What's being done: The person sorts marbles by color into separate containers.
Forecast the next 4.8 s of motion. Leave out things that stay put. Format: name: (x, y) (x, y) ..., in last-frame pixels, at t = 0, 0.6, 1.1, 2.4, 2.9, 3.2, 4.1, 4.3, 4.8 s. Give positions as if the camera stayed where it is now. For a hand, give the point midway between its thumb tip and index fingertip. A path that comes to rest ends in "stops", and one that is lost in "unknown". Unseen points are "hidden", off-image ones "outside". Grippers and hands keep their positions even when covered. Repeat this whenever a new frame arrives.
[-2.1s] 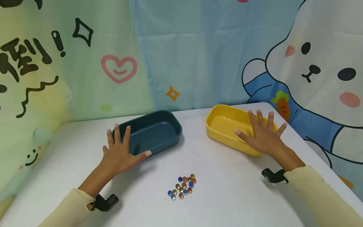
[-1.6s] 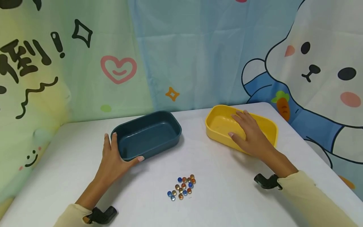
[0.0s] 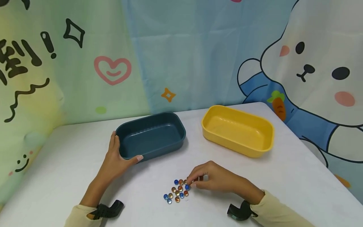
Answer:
dark teal plastic tray: (151, 137) hidden hidden (160, 140) stops
dark blue marble: (187, 187) (187, 187) (187, 187) (190, 185) (191, 177) (192, 167) hidden hidden hidden
right hand: (194, 182) (194, 182) (193, 184) (192, 184) (193, 175) (195, 166) (195, 134) (195, 128) (189, 119)

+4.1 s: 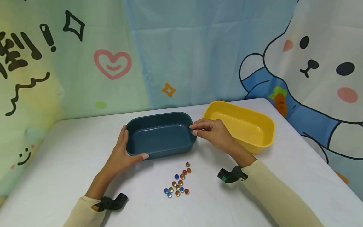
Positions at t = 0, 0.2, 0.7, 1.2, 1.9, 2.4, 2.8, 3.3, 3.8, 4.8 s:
right hand: (196, 130) (195, 124) (190, 114) (180, 114) (177, 113) (178, 113) (178, 113) (182, 115) (177, 127) (178, 161)

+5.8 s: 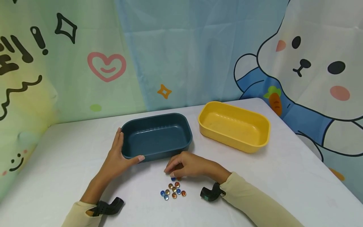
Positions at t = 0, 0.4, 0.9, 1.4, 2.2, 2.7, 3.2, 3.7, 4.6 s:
right hand: (173, 172) (173, 174) (173, 173) (173, 173) (175, 173) (172, 173) (171, 156) (172, 144) (172, 125)

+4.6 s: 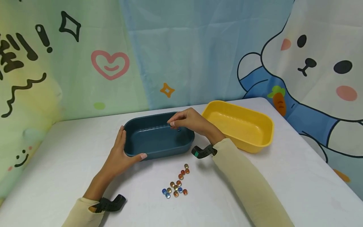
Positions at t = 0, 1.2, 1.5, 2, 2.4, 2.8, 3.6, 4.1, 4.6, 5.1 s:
right hand: (175, 124) (171, 117) (171, 117) (172, 118) (171, 125) (168, 133) (164, 167) (165, 182) stops

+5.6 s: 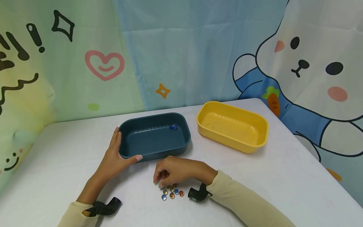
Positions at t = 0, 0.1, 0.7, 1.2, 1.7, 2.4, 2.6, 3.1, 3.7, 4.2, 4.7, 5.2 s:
right hand: (163, 181) (163, 182) (163, 180) (161, 176) (159, 174) (163, 159) (164, 153) (166, 143) (170, 129) (169, 123) (168, 115) (170, 114)

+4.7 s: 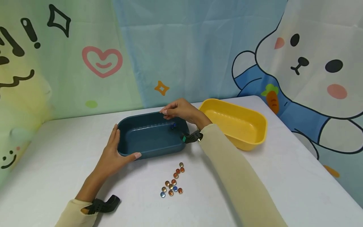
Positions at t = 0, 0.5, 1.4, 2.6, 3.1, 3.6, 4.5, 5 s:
right hand: (167, 112) (168, 112) (170, 111) (169, 123) (165, 140) (161, 171) (161, 185) (164, 193)

